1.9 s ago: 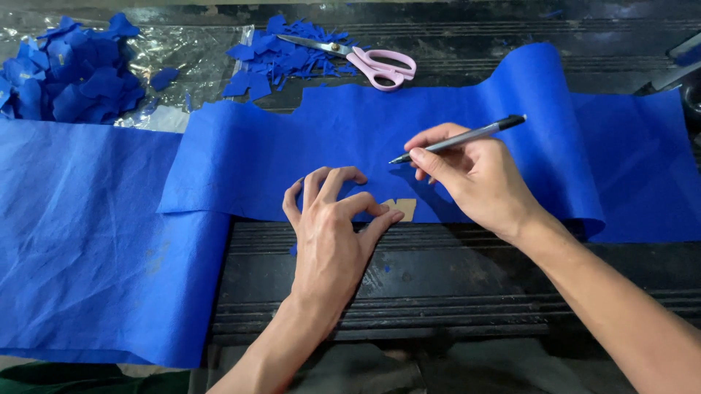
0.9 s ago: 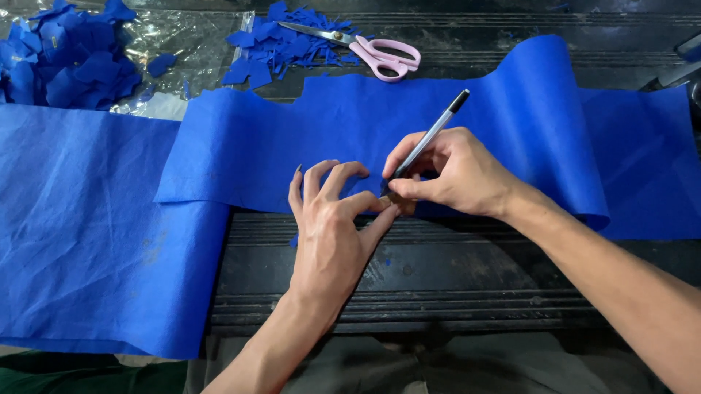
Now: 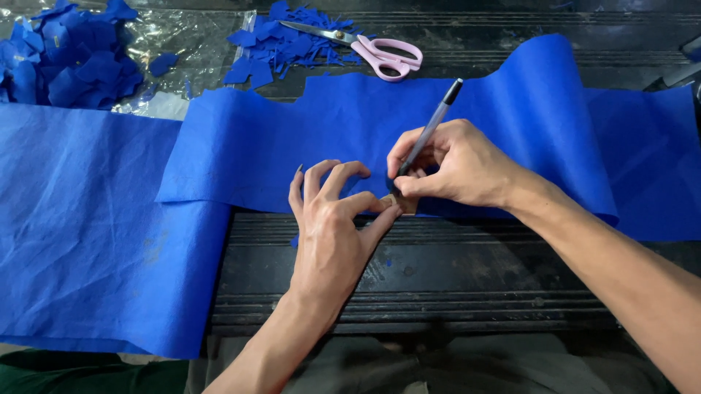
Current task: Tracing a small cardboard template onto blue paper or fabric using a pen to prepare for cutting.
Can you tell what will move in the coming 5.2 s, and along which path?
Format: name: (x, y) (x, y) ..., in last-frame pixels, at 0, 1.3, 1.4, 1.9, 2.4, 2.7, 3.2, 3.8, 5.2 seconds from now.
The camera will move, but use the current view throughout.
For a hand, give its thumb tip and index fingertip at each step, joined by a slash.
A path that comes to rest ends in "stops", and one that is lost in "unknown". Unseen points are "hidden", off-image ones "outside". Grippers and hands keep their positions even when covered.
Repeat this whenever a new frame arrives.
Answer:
clear ballpoint pen with black ends: (427, 132) (422, 138) (419, 138) (426, 135) (426, 141) (426, 140) (493, 144) (455, 242) (418, 247)
left hand: (400, 212)/(389, 213) (397, 211)/(386, 215) (396, 213)/(385, 217) (398, 210)/(388, 215) (396, 213)/(387, 217) (397, 212)/(387, 215) (401, 208)/(384, 214) (391, 208)/(377, 156) (393, 205)/(366, 123)
right hand: (398, 188)/(388, 174) (390, 193)/(380, 181) (390, 194)/(379, 182) (393, 193)/(381, 180) (391, 197)/(380, 184) (391, 194)/(382, 181) (424, 158)/(428, 144) (401, 222)/(400, 215) (382, 225)/(384, 223)

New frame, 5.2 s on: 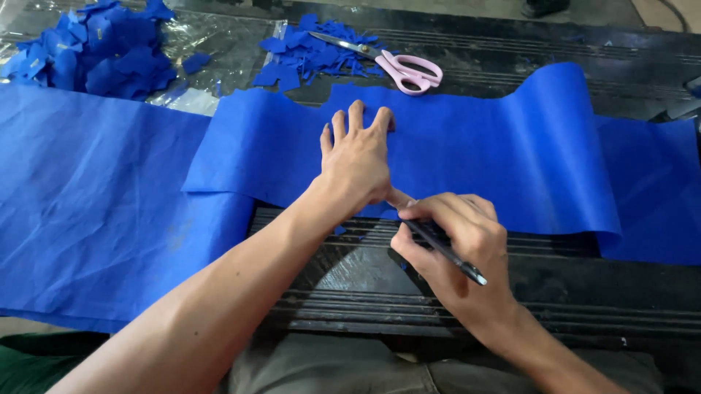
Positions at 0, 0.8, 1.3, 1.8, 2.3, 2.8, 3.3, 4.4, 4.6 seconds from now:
clear ballpoint pen with black ends: (440, 247) (432, 259) (440, 267) (436, 261) (446, 265) (441, 258) (431, 258) (433, 254) (437, 258)
right hand: (406, 225)/(409, 222) (398, 234)/(397, 228) (406, 242)/(406, 240) (405, 231)/(410, 234) (414, 236)/(419, 239) (413, 221)/(413, 227) (403, 225)/(410, 229) (406, 223)/(414, 229) (411, 227)/(414, 228)

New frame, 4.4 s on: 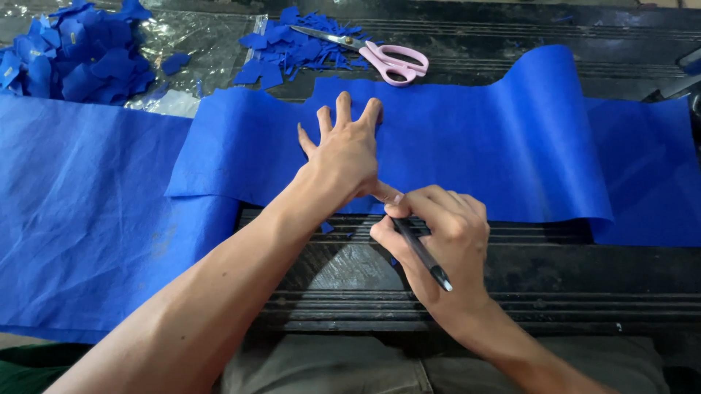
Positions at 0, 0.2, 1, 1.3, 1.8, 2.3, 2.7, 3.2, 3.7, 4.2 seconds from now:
clear ballpoint pen with black ends: (419, 250) (424, 253) (532, 199) (520, 189) (458, 186) (458, 189) stops
small cardboard template: hidden hidden (382, 157) (362, 181) stops
left hand: (395, 204)/(378, 119) (397, 206)/(376, 118) (385, 158)/(363, 112) (362, 163)/(368, 156) (376, 175)/(371, 174) stops
right hand: (392, 219)/(399, 225) (397, 222)/(399, 223) (466, 174)/(469, 168) (453, 182)/(455, 173) (400, 201)/(401, 197) (398, 204)/(406, 201) (398, 206)/(410, 204) (400, 201)/(405, 201) (398, 203)/(406, 205) (393, 201)/(403, 198)

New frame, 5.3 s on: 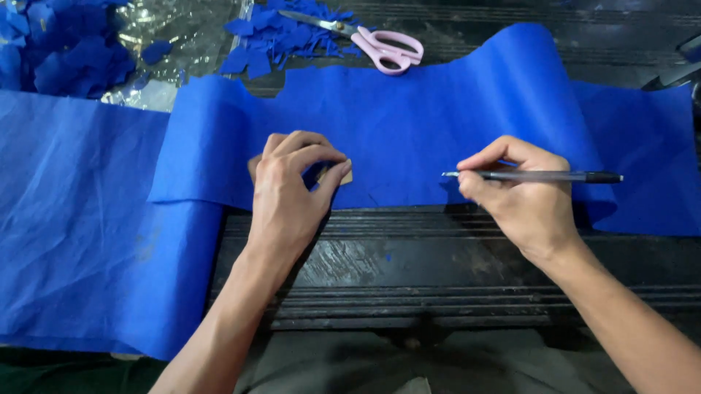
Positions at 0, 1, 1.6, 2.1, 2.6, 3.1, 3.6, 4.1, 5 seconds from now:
clear ballpoint pen with black ends: (532, 176) (486, 192) (485, 193) (486, 197) (486, 199) (487, 201) (492, 187) (485, 197) (487, 196)
left hand: (349, 165)/(347, 164) (388, 181)/(394, 170) (385, 184)/(394, 171) (385, 185)/(394, 172) (385, 185)/(394, 173) (384, 187)/(393, 174) (394, 195)/(404, 175) (396, 200)/(404, 176) (397, 202)/(405, 176)
right hand: (461, 175)/(464, 170) (420, 199)/(424, 198) (417, 201)/(423, 202) (417, 203)/(427, 207) (416, 204)/(428, 207) (414, 211)/(428, 211) (425, 187)/(434, 188) (415, 203)/(424, 204) (419, 193)/(427, 198)

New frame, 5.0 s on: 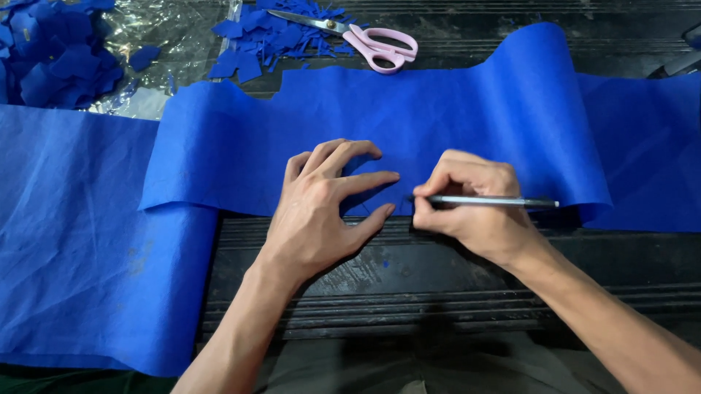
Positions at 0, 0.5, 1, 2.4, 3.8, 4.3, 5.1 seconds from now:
clear ballpoint pen with black ends: (485, 200) (485, 198) (487, 199) (475, 156) (474, 117) stops
yellow and white striped pen: hidden hidden (475, 33) (475, 33) (426, 33) (444, 21) (425, 141)
left hand: (392, 208)/(400, 181) (392, 208)/(400, 181) (392, 210)/(400, 183) (350, 181)/(366, 157) (344, 177)/(360, 149) (343, 174)/(359, 151) (380, 169)/(376, 166)
right hand: (416, 198)/(423, 203) (416, 197)/(425, 199) (417, 197)/(427, 201) (470, 145)/(450, 115) (426, 63)/(426, 50) (455, 38)/(435, 50) (434, 130)/(413, 130)

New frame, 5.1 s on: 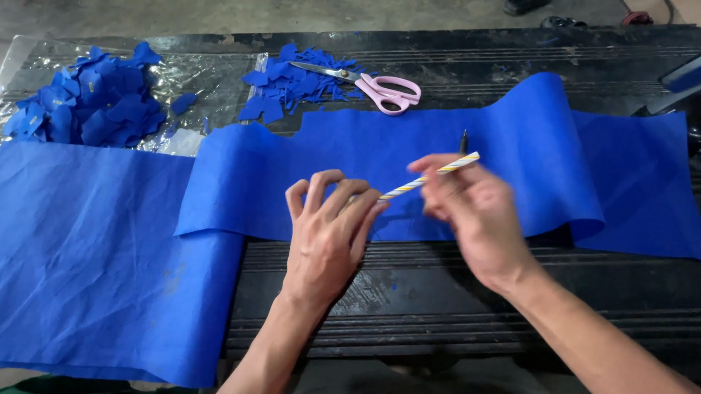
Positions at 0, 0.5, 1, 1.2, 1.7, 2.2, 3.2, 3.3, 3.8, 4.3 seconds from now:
yellow and white striped pen: (425, 180) (481, 179) (478, 191) (483, 198) (474, 213) (470, 227) (473, 229) (470, 234) stops
left hand: (387, 203)/(383, 200) (354, 209)/(357, 184) (387, 224)/(382, 200) (388, 224)/(382, 198) (383, 216)/(381, 198) (381, 217)/(381, 199) (394, 222)/(383, 198) stops
right hand: (433, 170)/(415, 169) (435, 182)/(432, 165) (417, 207)/(417, 190) (426, 215)/(422, 202) (417, 230)/(426, 218) (413, 236)/(425, 232) (419, 232)/(428, 236) (419, 239)/(428, 243) stops

